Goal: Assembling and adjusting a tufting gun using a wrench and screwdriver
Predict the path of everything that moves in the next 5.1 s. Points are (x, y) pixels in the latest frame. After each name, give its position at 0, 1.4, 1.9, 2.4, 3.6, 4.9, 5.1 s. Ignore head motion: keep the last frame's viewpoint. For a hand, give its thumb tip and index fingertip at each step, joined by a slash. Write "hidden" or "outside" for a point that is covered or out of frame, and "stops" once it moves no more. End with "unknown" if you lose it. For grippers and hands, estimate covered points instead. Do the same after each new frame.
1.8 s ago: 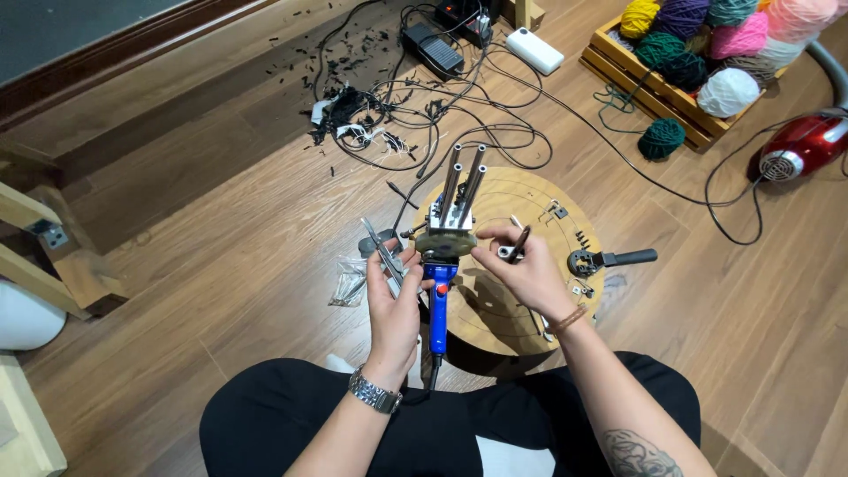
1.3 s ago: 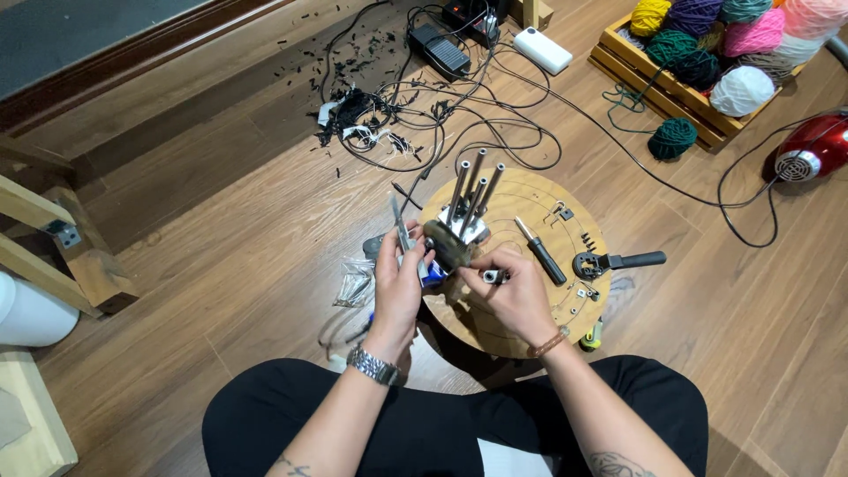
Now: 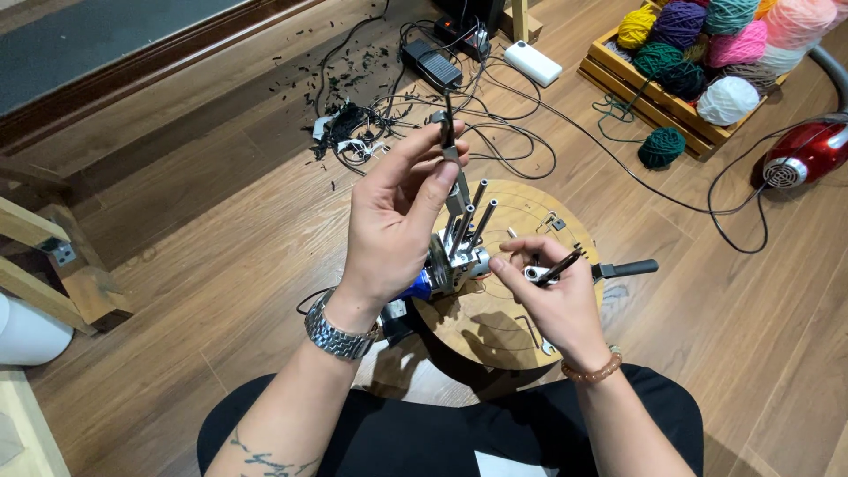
tufting gun with blue handle: (444, 269) (444, 269) (444, 269) (444, 269) (444, 269) (449, 259) (447, 252)
metal scissor slider assembly: (452, 166) (490, 151) (487, 153) (491, 155) (487, 153) (477, 181) (474, 182)
black needle with metal bearing block: (547, 273) (542, 173) (543, 165) (543, 164) (540, 161) (524, 176) (524, 175)
left hand: (455, 170)/(457, 122) (469, 166)/(464, 118) (464, 209)/(458, 155) (475, 214)/(473, 161) (468, 221)/(469, 171) (450, 207)/(447, 168) (455, 220)/(461, 170)
right hand: (494, 263)/(503, 244) (472, 204)/(476, 189) (475, 208)/(475, 185) (487, 204)/(473, 171) (480, 206)/(457, 158) (468, 231)/(448, 180) (480, 225)/(458, 180)

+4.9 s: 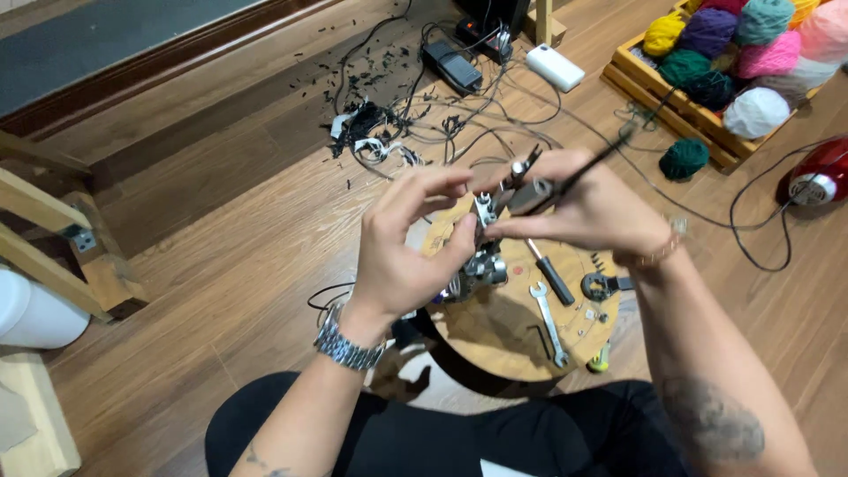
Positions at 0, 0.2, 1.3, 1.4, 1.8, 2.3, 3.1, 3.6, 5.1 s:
metal scissor slider assembly: (502, 192) (499, 193) (496, 202) (495, 203) (492, 206) (495, 205) (499, 200) (492, 203) (501, 217)
black needle with metal bearing block: (551, 189) (550, 187) (542, 172) (544, 174) (524, 179) (524, 180) (526, 178) (521, 176) (520, 169)
left hand: (474, 219)/(472, 179) (478, 232)/(487, 181) (490, 237)/(482, 195) (491, 240)/(481, 195) (490, 238)/(482, 196) (510, 223)/(503, 172) (527, 212)/(511, 186) (522, 205)/(506, 183) (502, 190)/(517, 156)
right hand: (490, 242)/(472, 190) (502, 236)/(482, 190) (536, 217)/(512, 150) (539, 208)/(514, 146) (526, 223)/(499, 159) (524, 225)/(500, 163) (525, 229)/(513, 163) (516, 213)/(501, 148) (527, 196)/(520, 158)

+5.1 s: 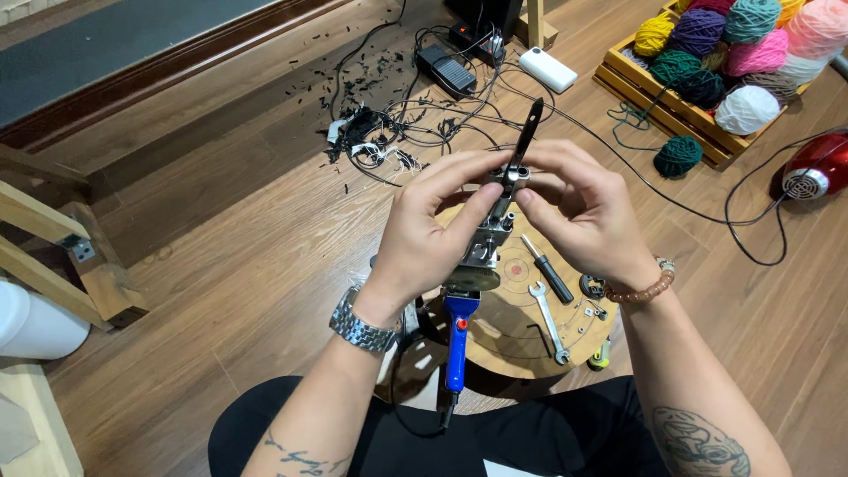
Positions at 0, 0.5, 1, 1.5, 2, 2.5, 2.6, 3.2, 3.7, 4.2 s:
silver open-end wrench: (549, 322) (549, 322) (549, 322) (549, 322) (548, 320) (598, 212) (601, 170) (575, 165) stops
left hand: (497, 188)/(511, 155) (498, 187)/(503, 156) (489, 241)/(484, 159) (490, 179)/(498, 154) (495, 187)/(501, 158) (488, 190)/(491, 150) (486, 193)/(480, 148) (487, 196)/(468, 143) stops
right hand: (521, 194)/(514, 157) (521, 199)/(522, 157) (494, 247)/(526, 152) (529, 233)/(559, 143) (542, 331)/(557, 323) (602, 229)/(598, 239) (610, 192)/(602, 190) (594, 184)/(583, 165) stops

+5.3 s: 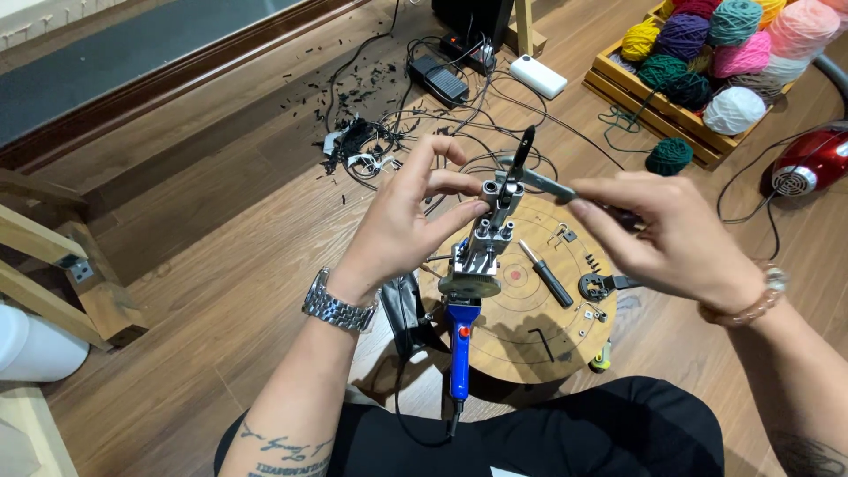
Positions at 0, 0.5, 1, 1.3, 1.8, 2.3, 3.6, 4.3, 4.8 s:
black needle with metal bearing block: (509, 186) (508, 186) (506, 190) (505, 195) (503, 203) (501, 203) (504, 192) stops
silver open-end wrench: (563, 193) (561, 193) (557, 200) (559, 202) (587, 176) (557, 212) (557, 209) (551, 224) (556, 220)
left hand: (487, 210)/(466, 164) (487, 202)/(466, 150) (487, 204)/(466, 158) (483, 210)/(465, 165) (481, 214)/(467, 168) (475, 223)/(476, 181) (487, 239)/(482, 175) (485, 239)/(487, 191) (490, 241)/(489, 183)
right hand: (576, 214)/(557, 196) (574, 212)/(556, 199) (565, 217)/(552, 206) (566, 217)/(555, 213) (598, 196)/(588, 190) (524, 234)/(521, 204) (501, 241)/(510, 191) (502, 239)/(505, 201) (502, 237)/(508, 191)

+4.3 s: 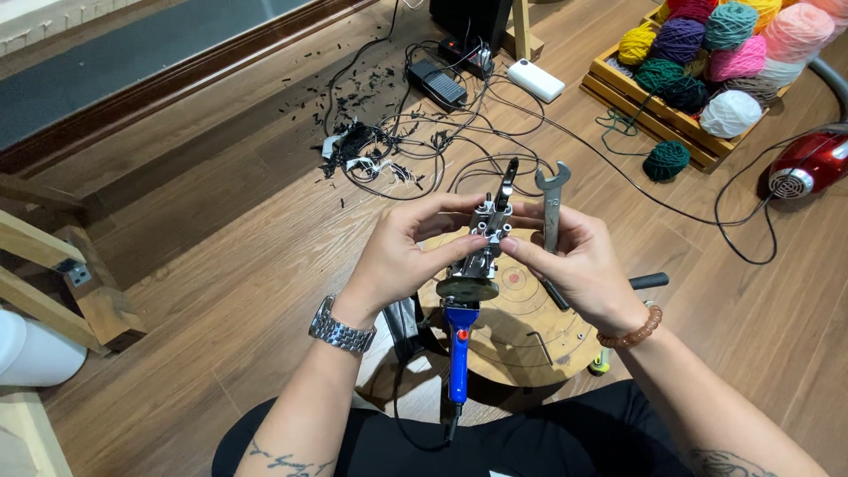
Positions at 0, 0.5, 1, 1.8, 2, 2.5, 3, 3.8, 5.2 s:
black needle with metal bearing block: (501, 201) (503, 198) (505, 191) (505, 189) (506, 192) (503, 206) (506, 200) (515, 190) (510, 190)
silver open-end wrench: (550, 228) (555, 224) (560, 220) (558, 231) (556, 235) (552, 247) (598, 199) (558, 125) (541, 120)
left hand: (484, 244)/(486, 196) (489, 245)/(488, 187) (490, 244)/(483, 181) (486, 244)/(484, 182) (486, 246)/(484, 185) (482, 262)/(476, 211) (487, 229)/(485, 188) (512, 221)/(509, 190) (507, 220)/(503, 191)
right hand: (501, 243)/(503, 205) (501, 242)/(506, 196) (498, 240)/(508, 187) (501, 244)/(511, 182) (503, 243)/(515, 178) (501, 256)/(509, 211) (538, 198)/(528, 176) (522, 169)/(509, 170) (518, 156)/(503, 171)

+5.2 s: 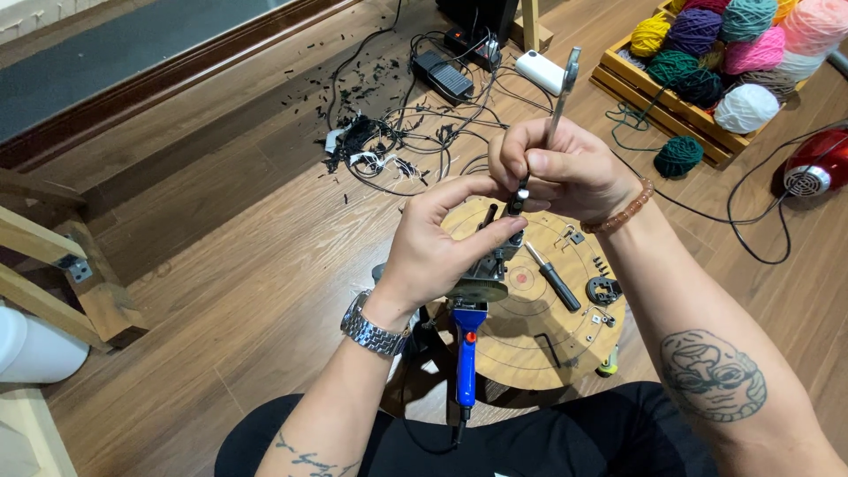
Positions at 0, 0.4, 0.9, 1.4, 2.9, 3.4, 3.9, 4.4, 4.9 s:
tufting gun with blue handle: (477, 282) (478, 285) (477, 286) (478, 285) (483, 285) (489, 291) (486, 288) (476, 261) (472, 262)
metal scissor slider assembly: (511, 216) (511, 216) (511, 214) (512, 216) (495, 232) (494, 234) (487, 229) (499, 232) (497, 231)
black needle with metal bearing block: (521, 191) (522, 183) (521, 185) (520, 185) (508, 217) (507, 221) (509, 221) (521, 210) (522, 204)
silver open-end wrench: (555, 117) (571, 109) (590, 121) (586, 125) (550, 229) (532, 240) (540, 220) (546, 211) (555, 198)
left hand: (517, 223)/(513, 193) (519, 231)/(517, 185) (514, 226)/(516, 184) (513, 224)/(517, 187) (504, 230)/(523, 195) (508, 254)/(507, 189) (505, 265)/(490, 218) (507, 261)/(480, 226) (502, 263)/(475, 232)
right hand: (530, 155)/(513, 170) (538, 143)/(509, 150) (523, 187)/(516, 151) (523, 183)/(522, 154) (514, 250)/(502, 208) (499, 274)/(485, 232) (507, 257)/(497, 216) (510, 243)/(494, 198) (519, 239)/(498, 188)

